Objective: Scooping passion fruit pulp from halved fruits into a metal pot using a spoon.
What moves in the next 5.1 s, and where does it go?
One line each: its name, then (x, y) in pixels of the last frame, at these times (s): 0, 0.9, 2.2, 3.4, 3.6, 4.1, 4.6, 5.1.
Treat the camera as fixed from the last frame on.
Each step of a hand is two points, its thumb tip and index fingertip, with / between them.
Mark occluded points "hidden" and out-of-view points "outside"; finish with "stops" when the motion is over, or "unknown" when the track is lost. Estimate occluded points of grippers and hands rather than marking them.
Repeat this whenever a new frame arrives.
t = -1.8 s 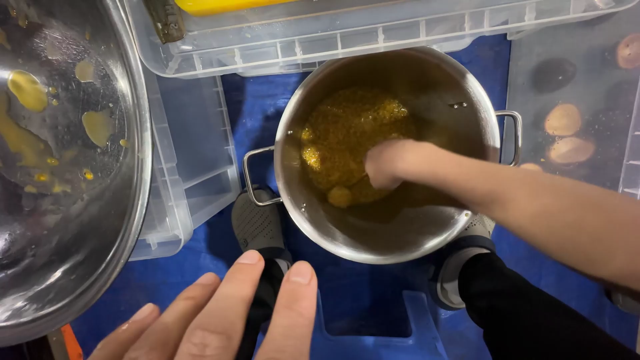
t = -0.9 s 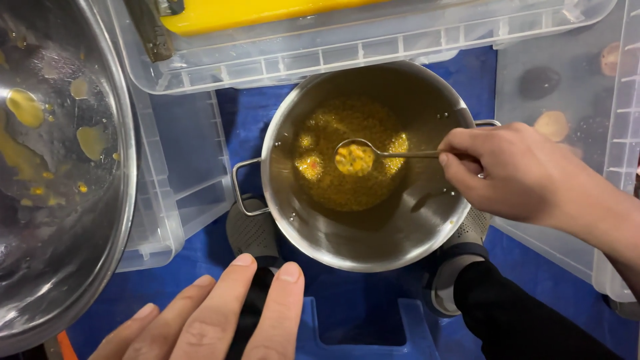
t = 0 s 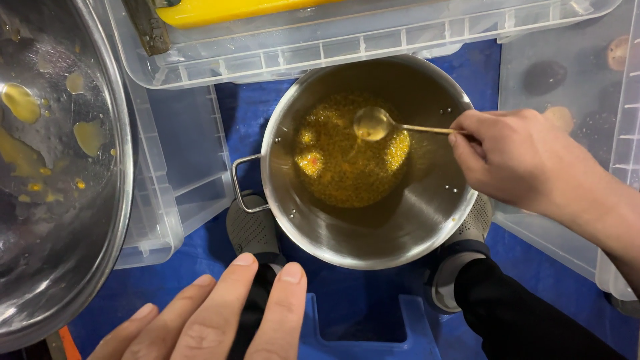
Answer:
gold metal spoon: (414, 128) hidden (391, 152) (410, 151) (411, 147) (416, 164) (414, 158) (414, 184)
left hand: (290, 311)/(292, 269) (267, 319)/(276, 278) (298, 329)/(294, 266) (298, 328)/(298, 269) (302, 329)/(299, 269) (299, 323)/(299, 270) (301, 321)/(300, 269) (288, 316)/(299, 270)
right hand: (459, 135)/(463, 154) (377, 131)/(379, 141) (427, 154)/(450, 175) (450, 148)/(476, 175) (447, 146)/(467, 175) (452, 162)/(471, 188) (451, 154)/(472, 177) (443, 173)/(466, 194)

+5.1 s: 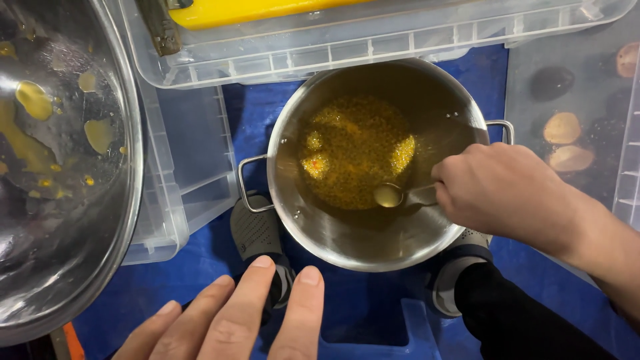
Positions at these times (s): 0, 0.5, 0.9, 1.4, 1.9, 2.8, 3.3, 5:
gold metal spoon: (420, 188) (424, 185) (495, 163) outside (449, 243) hidden hidden hidden
left hand: (295, 317)/(307, 271) (324, 329)/(306, 263) outside/(376, 254) (403, 307)/(360, 228) (429, 226)/(397, 186) (367, 166)/(351, 152) (374, 180)/(359, 162) (369, 191)/(355, 175)
right hand: (449, 178)/(472, 199) (461, 174)/(482, 205) (588, 165)/(563, 172) outside (508, 246)/(477, 245) (381, 210)/(387, 207) (383, 207)/(390, 203) (385, 207)/(394, 208)

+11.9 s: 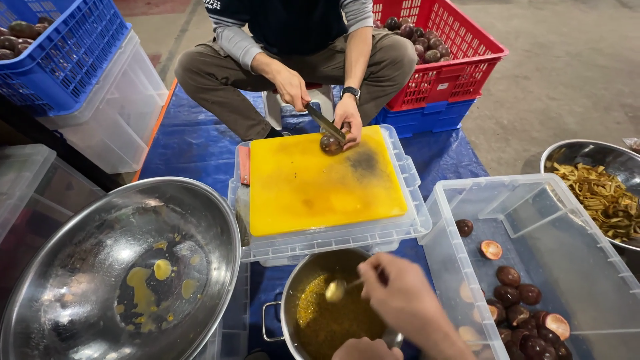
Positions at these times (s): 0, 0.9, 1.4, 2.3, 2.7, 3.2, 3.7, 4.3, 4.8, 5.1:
gold metal spoon: (355, 283) (401, 241) (392, 239) (386, 235) (387, 234) (390, 232) (398, 227) (446, 202) (491, 191) (489, 190)
right hand: (362, 265)/(362, 279) (402, 292)/(403, 280) (392, 289)/(392, 280) (385, 286)/(385, 281) (386, 284)/(387, 281) (385, 278)/(389, 279) (391, 248)/(392, 267) (440, 215)/(435, 239) (480, 204)/(474, 223) (480, 204)/(473, 224)

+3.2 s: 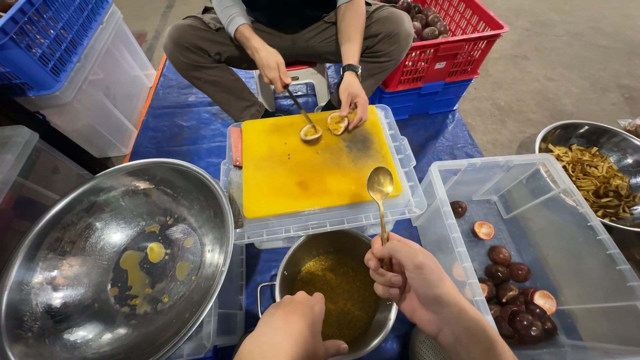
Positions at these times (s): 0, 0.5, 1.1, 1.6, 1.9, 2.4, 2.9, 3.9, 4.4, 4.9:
gold metal spoon: (382, 210) (390, 205) (439, 179) (484, 168) (482, 166) (474, 165) (378, 211) (343, 256) (340, 258) (340, 262)
passion fruit half: (311, 133) (311, 133) (311, 133) (311, 133) (311, 133) (331, 168) (342, 210) (312, 244) (312, 249) (311, 255)
left hand: (347, 352)/(316, 326) (344, 335)/(314, 315) (347, 277)/(321, 251) (389, 255)/(371, 260) (334, 204)/(303, 194) (335, 179)/(311, 177) (334, 237)/(312, 202) (330, 280)/(321, 242) (329, 286)/(324, 246) (325, 289)/(323, 245)
right hand: (377, 255)/(381, 256) (382, 227)/(384, 245) (432, 193)/(427, 216) (473, 181)/(466, 200) (473, 181)/(465, 201) (467, 185)/(452, 202) (402, 230)/(387, 214) (376, 281)/(351, 256) (368, 276)/(347, 258) (363, 272)/(348, 263)

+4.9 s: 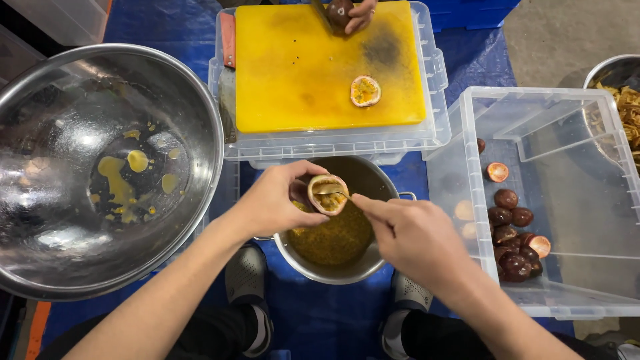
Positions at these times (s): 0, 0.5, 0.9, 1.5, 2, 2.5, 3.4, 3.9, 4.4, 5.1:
gold metal spoon: (347, 197) (360, 209) (368, 210) (358, 217) (357, 219) (355, 213) (365, 218) (370, 220) (359, 235) (348, 258)
passion fruit half: (327, 194) (332, 197) (323, 199) (335, 206) (330, 208) (327, 203) (324, 200) (320, 194) (319, 198) (542, 181)
left hand: (326, 224)/(328, 176) (328, 224)/(336, 173) (334, 226)/(334, 176) (336, 238)/(344, 184) (331, 233)/(337, 186) (329, 225)/(334, 182) (314, 218)/(325, 187) (317, 215)/(324, 178) (324, 219)/(324, 183) (372, 122)/(385, 77)
right hand: (372, 211)/(355, 198) (373, 221)/(363, 200) (382, 220)/(371, 199) (379, 223)/(363, 212) (376, 227)/(361, 218) (368, 223)/(356, 213) (376, 225)/(368, 218) (382, 226)/(374, 224) (374, 245)/(369, 247) (358, 269)/(357, 271)

